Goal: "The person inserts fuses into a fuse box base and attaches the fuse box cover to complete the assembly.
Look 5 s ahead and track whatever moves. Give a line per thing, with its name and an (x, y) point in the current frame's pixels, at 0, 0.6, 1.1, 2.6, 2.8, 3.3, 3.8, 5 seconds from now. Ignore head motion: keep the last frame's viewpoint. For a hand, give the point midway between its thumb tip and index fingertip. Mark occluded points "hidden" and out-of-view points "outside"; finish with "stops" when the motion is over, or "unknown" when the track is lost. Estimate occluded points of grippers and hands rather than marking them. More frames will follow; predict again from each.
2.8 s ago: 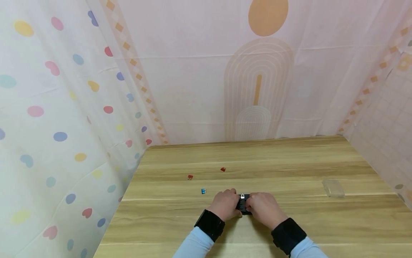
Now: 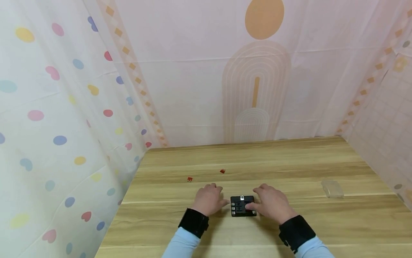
left hand: (215, 196) (202, 197) (198, 199) (198, 196) (196, 194) (196, 195) (195, 195) (202, 192)

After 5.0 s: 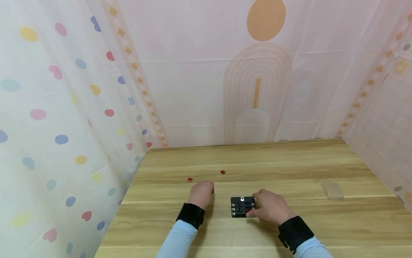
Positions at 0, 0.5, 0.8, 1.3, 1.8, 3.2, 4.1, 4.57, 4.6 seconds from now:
blue blade fuse: hidden (223, 190) (230, 191) (236, 196) hidden hidden hidden hidden hidden
left hand: (202, 192) (212, 191) (219, 192) (226, 196) (228, 201) stops

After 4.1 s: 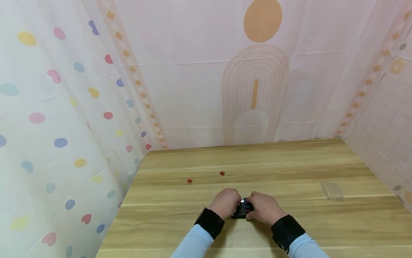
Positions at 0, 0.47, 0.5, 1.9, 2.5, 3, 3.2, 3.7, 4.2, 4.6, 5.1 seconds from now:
left hand: (228, 203) (228, 203) (228, 203) (212, 190) (196, 183) (187, 179) (186, 179) (185, 183) (181, 184) stops

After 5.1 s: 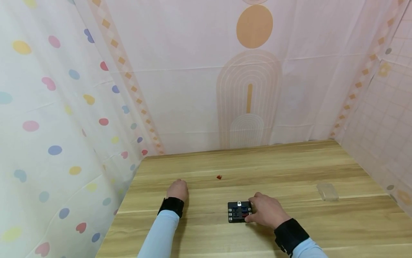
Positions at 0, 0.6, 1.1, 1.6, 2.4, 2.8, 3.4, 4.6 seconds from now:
red blade fuse: hidden hidden hidden hidden (205, 190) (210, 191) (219, 193) (233, 202)
left hand: (176, 189) (176, 189) (176, 189) (181, 190) (195, 191) (201, 192) (210, 194) (224, 204)

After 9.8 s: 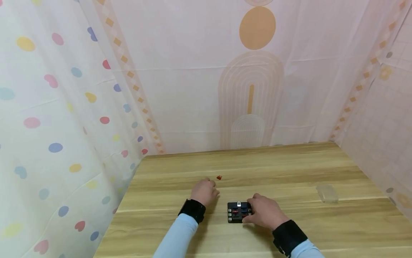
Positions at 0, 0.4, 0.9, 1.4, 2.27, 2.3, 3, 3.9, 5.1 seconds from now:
red blade fuse: (219, 178) (219, 178) (219, 178) hidden hidden hidden hidden hidden (219, 187)
left hand: (207, 189) (206, 183) (209, 178) (211, 178) (207, 179) (207, 179) (205, 179) (203, 182) (210, 186)

